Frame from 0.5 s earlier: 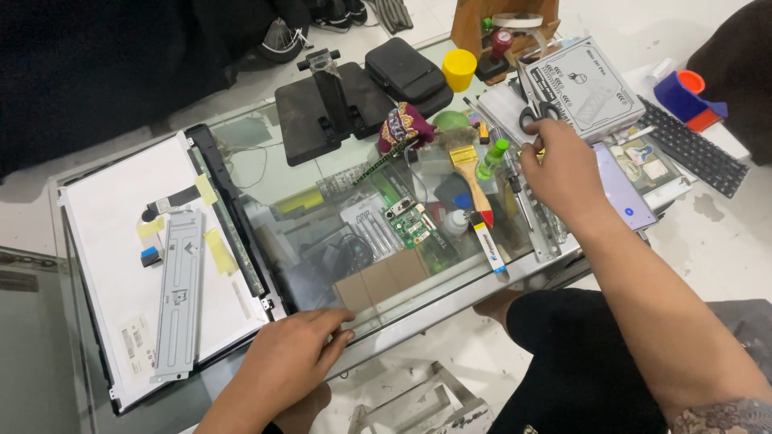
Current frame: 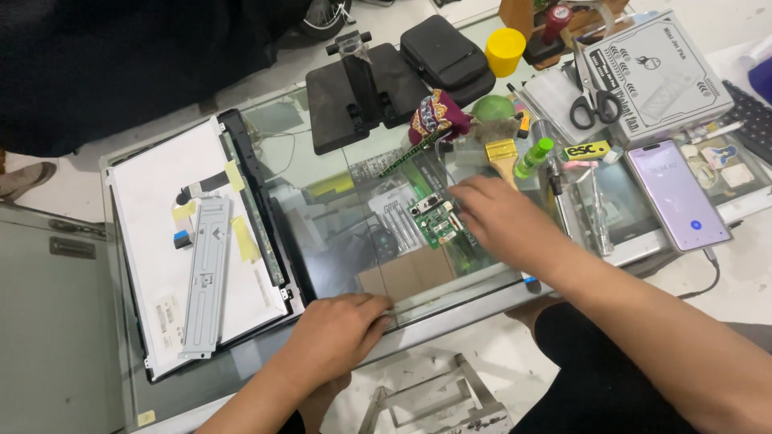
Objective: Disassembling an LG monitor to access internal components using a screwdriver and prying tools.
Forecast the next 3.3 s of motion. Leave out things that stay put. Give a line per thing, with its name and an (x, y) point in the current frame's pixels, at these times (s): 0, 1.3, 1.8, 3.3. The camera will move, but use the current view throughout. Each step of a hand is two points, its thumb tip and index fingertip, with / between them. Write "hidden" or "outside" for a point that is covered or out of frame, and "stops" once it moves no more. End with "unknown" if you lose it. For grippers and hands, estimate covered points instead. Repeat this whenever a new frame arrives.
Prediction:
small green circuit board: (435, 219) (394, 266) (383, 264) (369, 265)
wooden paintbrush with red-tipped handle: (505, 164) (505, 164) (505, 164) (356, 274)
left hand: (386, 323)/(384, 314) (374, 309)/(376, 288) (367, 303)/(365, 280) (359, 304)/(352, 283)
right hand: (464, 215)/(449, 194) (450, 257)/(432, 254) (448, 251)/(440, 250) (399, 280)/(388, 259)

